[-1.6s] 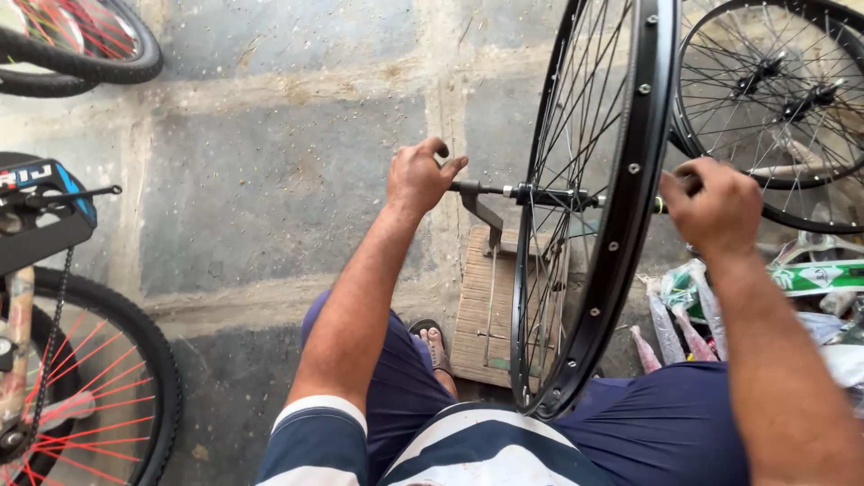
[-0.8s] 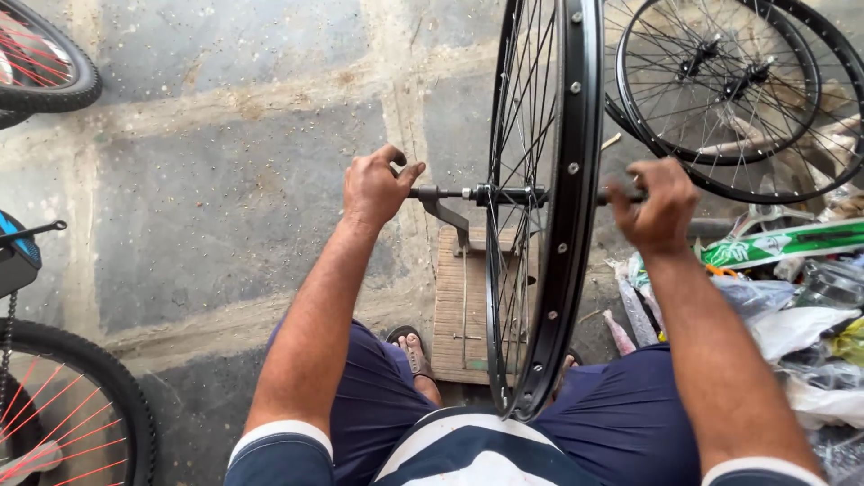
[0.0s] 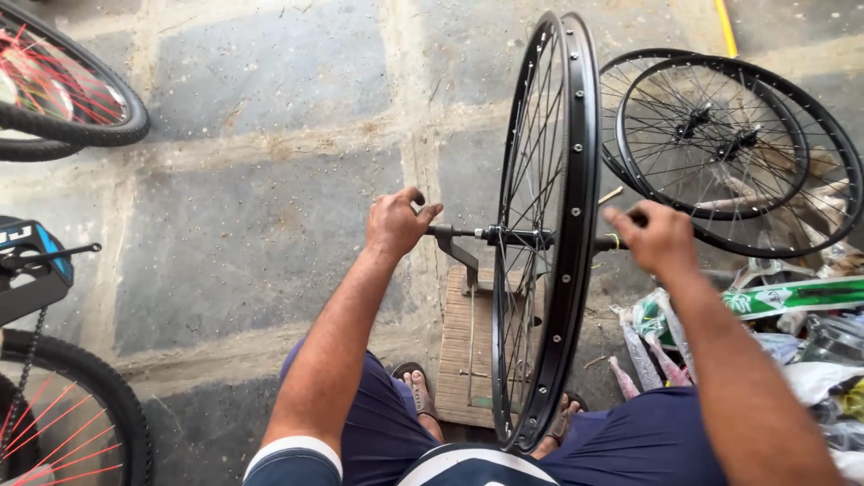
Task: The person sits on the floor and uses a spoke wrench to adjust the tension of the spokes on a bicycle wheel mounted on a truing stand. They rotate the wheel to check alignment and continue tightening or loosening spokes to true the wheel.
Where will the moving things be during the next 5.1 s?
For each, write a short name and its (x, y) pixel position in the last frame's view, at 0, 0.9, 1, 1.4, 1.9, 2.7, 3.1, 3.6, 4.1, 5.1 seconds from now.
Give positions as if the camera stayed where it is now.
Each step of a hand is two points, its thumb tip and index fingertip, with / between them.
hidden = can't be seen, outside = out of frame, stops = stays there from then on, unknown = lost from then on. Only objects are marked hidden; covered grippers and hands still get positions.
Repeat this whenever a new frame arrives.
left hand: (439, 207)/(419, 201) (441, 208)/(421, 203) (443, 209)/(422, 204) (441, 207)/(421, 204) (479, 239)/(476, 227) (499, 230)/(494, 199) (513, 405)/(535, 378) (502, 435)/(492, 418) (502, 428)/(492, 421) (472, 236)/(479, 226)
right hand: (606, 215)/(627, 226) (620, 214)/(638, 214) (626, 212)/(641, 218) (624, 215)/(634, 220) (553, 255)/(562, 232) (559, 252)/(566, 227) (563, 243)/(564, 228) (559, 242)/(560, 230) (559, 242)/(559, 231) (560, 243)/(563, 225)

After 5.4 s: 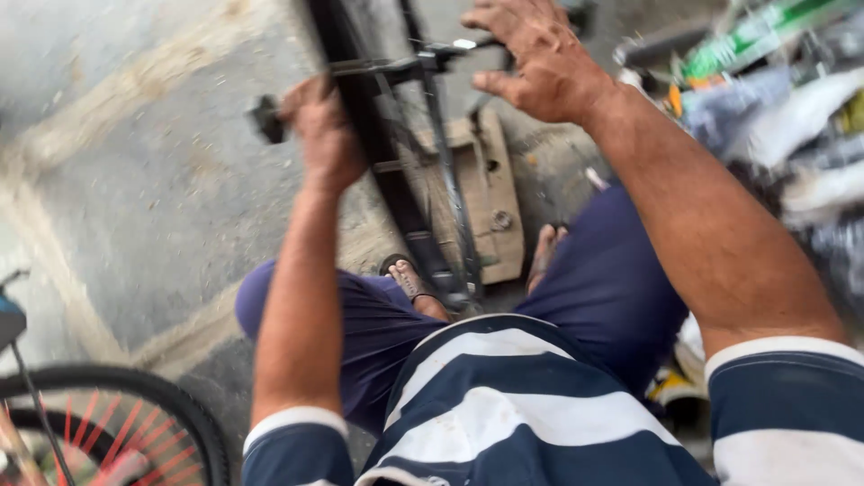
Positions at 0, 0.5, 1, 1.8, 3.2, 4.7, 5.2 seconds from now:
black spoked bicycle wheel without tire: (398, 74) (398, 74) (398, 74) (398, 74) (477, 22) (478, 32) (474, 21)
red-handled pliers: hidden (625, 295) (511, 250) (352, 188) (427, 82) (375, 200) (382, 225)
left hand: (352, 92)/(351, 77) (319, 85)/(323, 81) (351, 90)/(342, 48) (341, 224)/(354, 214) (427, 103)/(424, 103) (385, 182)/(384, 198) (401, 76)/(376, 45)
right hand: (480, 80)/(472, 23) (633, 254)/(642, 249) (628, 245)/(599, 259) (575, 12)/(567, 3) (486, 29)/(479, 19) (483, 39)/(478, 28) (484, 26)/(482, 16)

